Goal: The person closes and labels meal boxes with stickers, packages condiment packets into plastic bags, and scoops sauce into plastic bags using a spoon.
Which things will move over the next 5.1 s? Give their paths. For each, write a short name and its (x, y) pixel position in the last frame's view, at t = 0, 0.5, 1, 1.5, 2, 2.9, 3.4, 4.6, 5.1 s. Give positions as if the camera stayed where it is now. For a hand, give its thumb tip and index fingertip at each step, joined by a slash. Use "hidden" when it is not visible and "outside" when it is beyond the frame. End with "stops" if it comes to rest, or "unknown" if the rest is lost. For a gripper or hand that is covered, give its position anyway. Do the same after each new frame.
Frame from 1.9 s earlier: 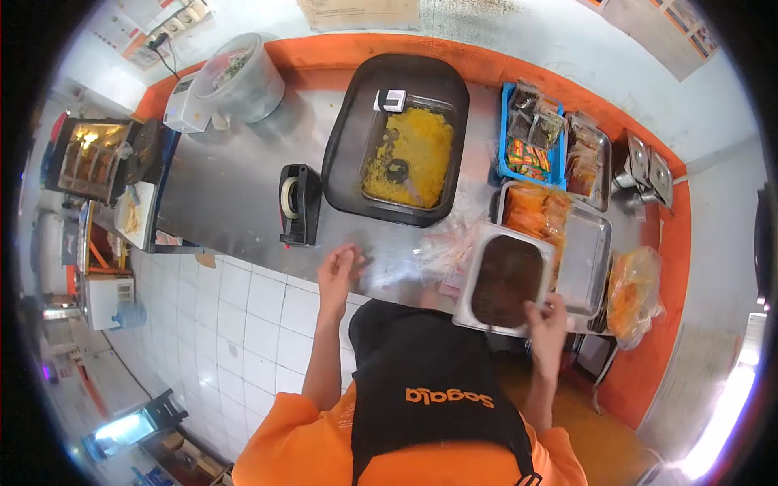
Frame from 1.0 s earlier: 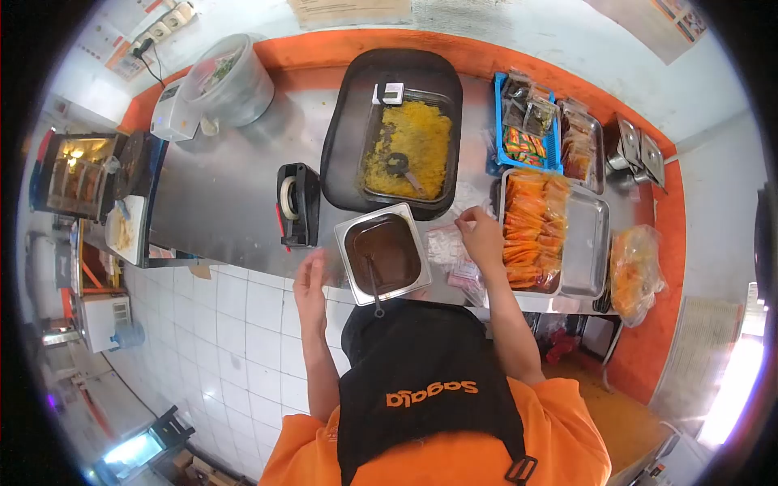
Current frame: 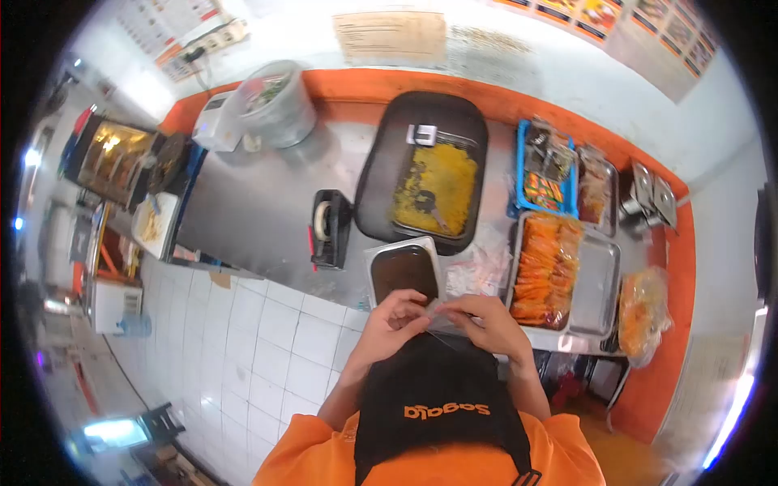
small clear zip bag: (433, 312) (396, 307) (368, 289) (376, 286) (372, 283) hidden hidden (299, 276) (319, 285)
left hand: (425, 322)/(425, 300) (371, 319)/(375, 313) (365, 323)/(366, 315) (368, 316)/(368, 304) (365, 293)/(355, 297) (368, 270)/(370, 259) (316, 284)/(327, 280) (304, 291)/(296, 265) (329, 296)/(319, 271)
right hand: (451, 317)/(442, 309) (428, 289)/(429, 290) (359, 321)/(367, 315) (365, 309)/(374, 306) (371, 297)/(381, 302) (365, 308)/(358, 297) (379, 291)/(379, 261) (415, 288)/(425, 284) (418, 278)/(418, 275)

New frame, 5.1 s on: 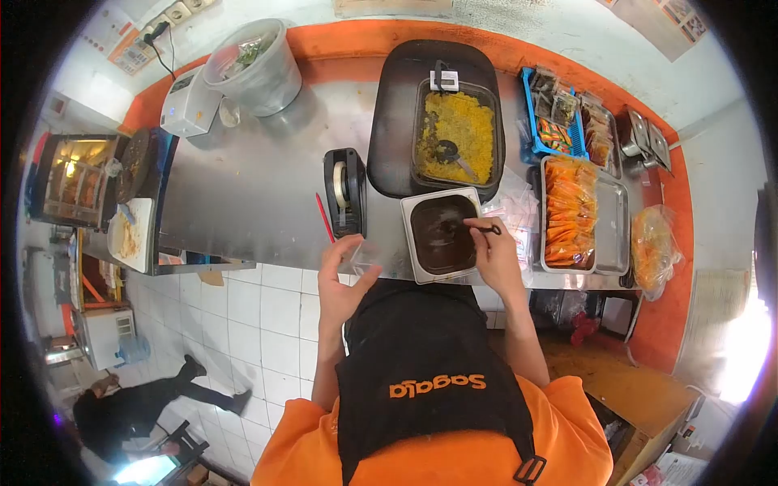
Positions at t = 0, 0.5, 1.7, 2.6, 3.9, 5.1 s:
black long-handled spoon: (468, 227) (469, 254) (496, 249) hidden (470, 207) (470, 207)
small clear zip bag: (361, 258) (387, 251) (440, 229) (453, 244) (608, 242) (599, 245)
left hand: (375, 269)/(359, 241) (397, 266)/(381, 236) (461, 251)/(444, 204) (485, 254)/(471, 217) (522, 242)/(527, 227) (525, 272)/(527, 263)
right hand: (474, 231)/(471, 228) (472, 257)/(467, 258) (528, 279)/(524, 270) (482, 256)/(490, 229) (621, 250)/(621, 246) (553, 265)/(550, 259)

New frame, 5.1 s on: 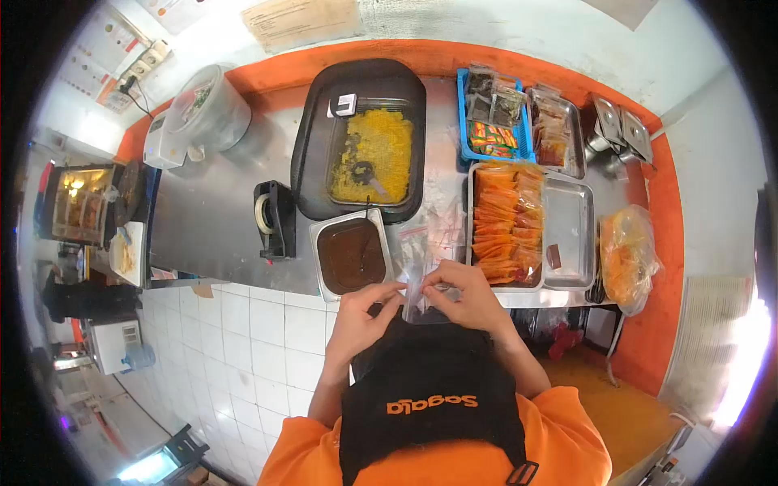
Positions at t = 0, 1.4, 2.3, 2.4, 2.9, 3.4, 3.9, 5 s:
black long-handled spoon: (366, 236) (366, 236) (366, 236) (366, 236) (355, 232) (337, 219) (351, 236) (375, 256)
small clear zip bag: (415, 289) hidden (333, 320) (328, 319) (295, 308) (311, 310) (283, 299) (294, 281)
left hand: (397, 298)/(402, 288) (395, 317)/(386, 313) (334, 329)/(327, 297) (337, 333)/(328, 296) (317, 323)/(296, 287) (331, 317)/(312, 283) (303, 310)/(279, 287) (317, 288)/(290, 270)
right hand: (427, 293)/(426, 285) (401, 322)/(408, 320) (348, 325)/(340, 317) (338, 321)/(329, 313) (368, 214)/(379, 205) (316, 307)/(312, 300) (357, 213)/(367, 200) (396, 245)/(387, 253)

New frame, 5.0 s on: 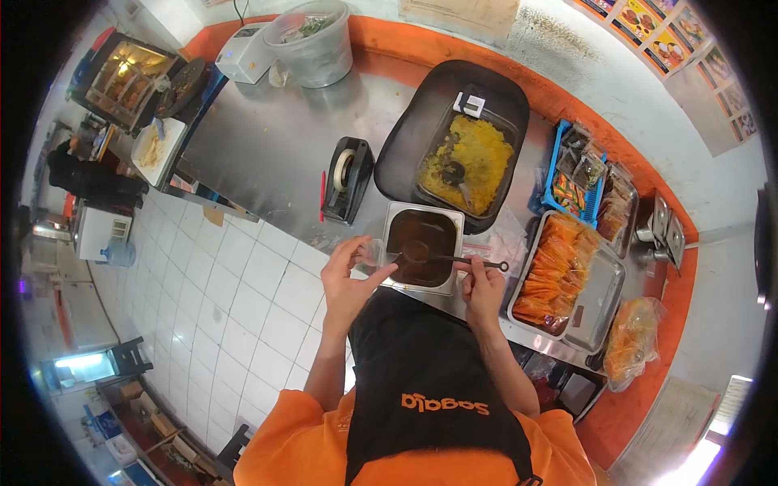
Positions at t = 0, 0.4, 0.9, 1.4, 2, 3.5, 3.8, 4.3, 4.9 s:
black long-handled spoon: (455, 259) (471, 252) (466, 272) (447, 225) stops
small clear zip bag: (372, 253) (405, 252) (410, 247) (400, 249) (437, 286) (577, 317) stops
small clear zip bag: hidden hidden hidden hidden hidden hidden hidden (511, 285) (478, 299)
pack of clear plastic bags: (496, 249) (496, 249) (496, 249) (496, 249) (496, 249) (496, 249) (499, 268) stops
left hand: (394, 268)/(372, 240) (426, 266)/(404, 241) (429, 259)/(406, 237) (423, 263)/(403, 238) (470, 277)/(470, 275) (420, 277)/(423, 270) (458, 292)/(464, 280) (491, 278)/(497, 263) (470, 294)/(474, 280)
right hand: (478, 256)/(463, 260) (501, 258)/(486, 257) (482, 291)/(480, 276) (446, 256)/(457, 238) (482, 284)/(480, 276) (506, 279)/(511, 269) (528, 274)/(528, 272) (528, 300)/(529, 293) (507, 309)/(510, 304)

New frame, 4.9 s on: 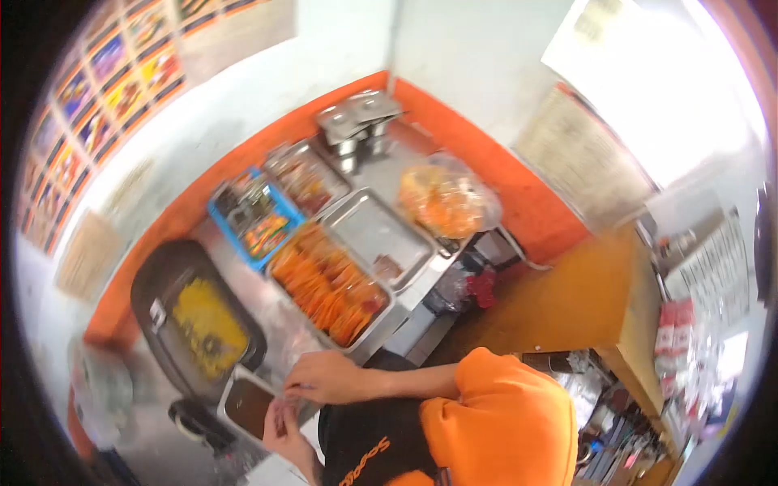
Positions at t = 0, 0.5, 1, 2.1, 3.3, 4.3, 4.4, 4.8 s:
black long-handled spoon: (238, 386) (238, 386) (238, 386) (238, 386) (238, 386) (243, 383) (245, 387) (269, 392)
small clear zip bag: (283, 411) (286, 410) hidden hidden (323, 473) (291, 473) (287, 474) (284, 471)
left hand: (283, 409)/(276, 398) (284, 404)/(276, 403) (306, 404)/(302, 401) (324, 400)/(317, 405) (342, 471)/(310, 462) (303, 470)/(278, 469) stops
right hand: (293, 398)/(294, 389) (299, 411)/(303, 398) (318, 403)/(328, 397) (320, 397)/(328, 395) (330, 470)/(324, 469) (228, 383)/(231, 367) (221, 388)/(228, 375) (262, 407)/(264, 401)

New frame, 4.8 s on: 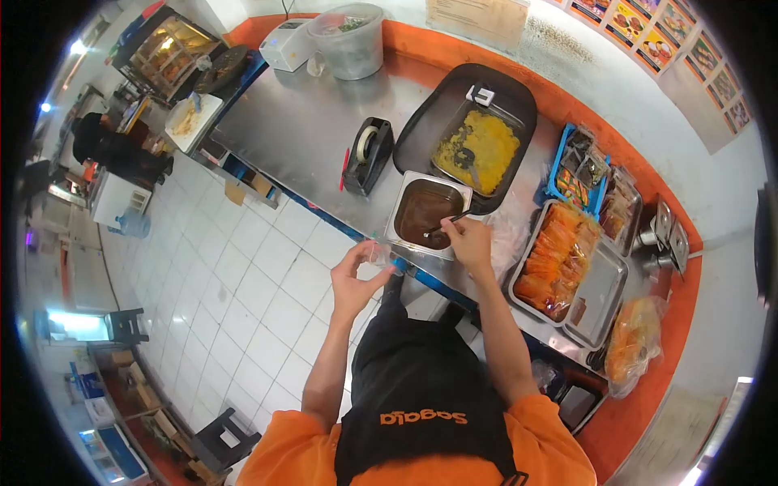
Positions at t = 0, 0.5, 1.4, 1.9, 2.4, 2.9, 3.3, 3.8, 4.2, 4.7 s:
black long-handled spoon: (445, 225) (466, 218) (473, 220) (448, 226) stops
small clear zip bag: (379, 254) (387, 232) (416, 203) (405, 206) (460, 252) (463, 281) (488, 314) (584, 312) stops
left hand: (389, 270)/(374, 243) (406, 240)/(388, 213) (437, 209)/(412, 189) (422, 213)/(401, 193) (446, 241)/(447, 234) (452, 276)/(450, 274) (465, 304)/(467, 301) (415, 302)/(418, 292) (416, 310)/(419, 300) (435, 311)/(439, 299)
right hand: (444, 222)/(446, 222) (469, 215)/(463, 222) (464, 218)/(463, 210) (453, 207)/(463, 191) (467, 246)/(462, 239) (471, 287)/(472, 280) (498, 312)/(498, 309) (582, 317)/(587, 317) (503, 269)/(512, 262) (532, 262)/(525, 269)

